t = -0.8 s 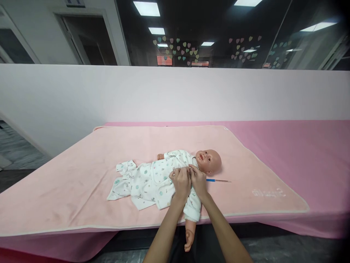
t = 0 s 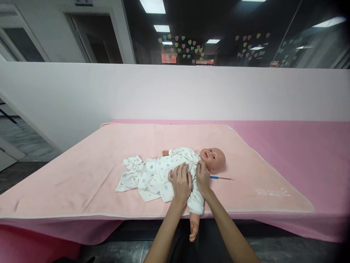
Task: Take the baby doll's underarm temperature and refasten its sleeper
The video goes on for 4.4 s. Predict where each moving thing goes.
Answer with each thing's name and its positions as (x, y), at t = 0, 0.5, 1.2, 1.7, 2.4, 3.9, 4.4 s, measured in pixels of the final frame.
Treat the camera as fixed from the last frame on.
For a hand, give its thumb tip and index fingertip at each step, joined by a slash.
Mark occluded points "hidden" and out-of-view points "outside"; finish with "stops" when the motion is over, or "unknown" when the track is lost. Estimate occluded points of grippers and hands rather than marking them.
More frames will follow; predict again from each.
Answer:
left hand: (188, 172)/(189, 165) (188, 173)/(188, 166) (187, 171)/(188, 166) (185, 173)/(188, 170) (185, 173)/(187, 172) (173, 178)/(174, 177) (176, 178)/(174, 175)
right hand: (199, 165)/(196, 163) (201, 164)/(200, 164) (192, 169)/(189, 165) (191, 172)/(186, 167) (190, 170)/(187, 171) (178, 175)/(175, 176) (180, 176)/(176, 177)

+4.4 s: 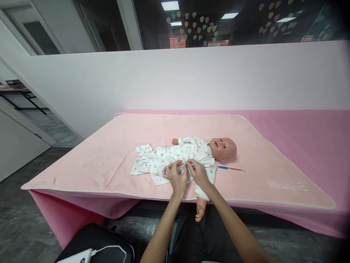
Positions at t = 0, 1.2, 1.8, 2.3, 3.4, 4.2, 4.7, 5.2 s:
glass thermometer with blue end: (231, 169) (223, 150) hidden hidden hidden hidden hidden hidden
white patterned baby sleeper: (171, 158) (182, 164) stops
left hand: (185, 165)/(183, 163) (192, 132)/(192, 133) (185, 152)/(188, 146) (189, 134)/(189, 131) (191, 138)/(184, 146) (181, 140)/(181, 142) (183, 139)/(182, 140) (184, 140)/(182, 143)
right hand: (188, 163)/(184, 165) (236, 149)/(232, 148) (201, 142)/(200, 144) (215, 144)/(212, 143) (230, 138)/(221, 140) (230, 140)/(226, 136) stops

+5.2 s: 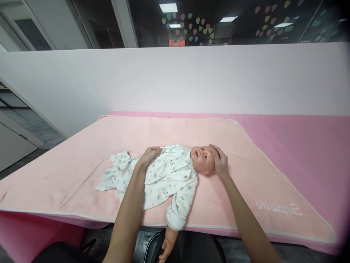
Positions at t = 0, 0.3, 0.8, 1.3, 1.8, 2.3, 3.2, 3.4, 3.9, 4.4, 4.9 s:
glass thermometer with blue end: hidden hidden hidden hidden hidden hidden hidden hidden (211, 167) (217, 186) (219, 186)
white patterned baby sleeper: (157, 177) (156, 177) (157, 177) (156, 177) (157, 177) (157, 177) (156, 181) (156, 181) (155, 181) (155, 180) (150, 178)
left hand: (164, 150)/(162, 153) (164, 150)/(159, 154) (162, 147)/(156, 154) (163, 149)/(157, 152) (161, 146)/(155, 153) (162, 148)/(160, 145) (172, 146)/(173, 147) (171, 146)/(173, 147) (185, 161)/(187, 161) (187, 163)/(189, 161) (182, 157)/(183, 157)
right hand: (214, 151)/(210, 146) (214, 151)/(210, 146) (216, 149)/(210, 146) (215, 149)/(210, 146) (215, 149)/(209, 146) (215, 149)/(209, 146) (181, 154)/(176, 153) (177, 148)/(175, 152) (228, 171)/(225, 170) (220, 184)/(217, 177) (184, 170)/(179, 163)

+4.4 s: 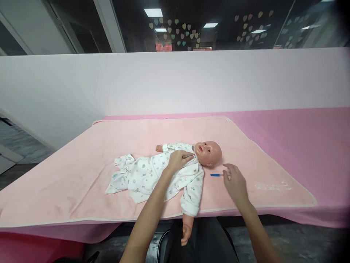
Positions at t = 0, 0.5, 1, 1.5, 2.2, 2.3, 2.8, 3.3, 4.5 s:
white patterned baby sleeper: (165, 176) (160, 173) (161, 173) (160, 174) (158, 174) stops
left hand: (193, 156)/(193, 155) (188, 151)/(188, 152) (190, 155)/(190, 153) (190, 158)/(191, 156) (189, 158)/(191, 158) (189, 158)/(191, 159) (189, 163)/(189, 153) (181, 172)/(179, 168) (179, 172)/(179, 170)
right hand: (224, 171)/(220, 166) (191, 163)/(186, 157) (195, 162)/(191, 158) (194, 160)/(190, 157) (194, 160)/(191, 159) (194, 160)/(191, 159) (192, 160)/(190, 158) (190, 162)/(187, 158) (184, 169)/(180, 167)

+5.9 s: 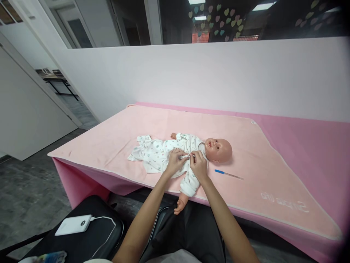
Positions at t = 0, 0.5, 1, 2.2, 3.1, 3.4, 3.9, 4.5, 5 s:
left hand: (189, 157)/(189, 156) (187, 156)/(186, 158) (168, 155)/(169, 155) (171, 162)/(176, 156) (165, 160)/(168, 156) (166, 157)/(167, 156) (166, 156)/(167, 155) (175, 161)/(178, 153) (177, 160)/(180, 156)
right hand: (192, 155)/(190, 155) (191, 155)/(189, 156) (192, 157)/(186, 154) (189, 157)/(187, 156) (189, 158)/(188, 155) (190, 158)/(187, 155) (189, 159)/(188, 156) (181, 158)/(179, 155) (181, 157)/(179, 156)

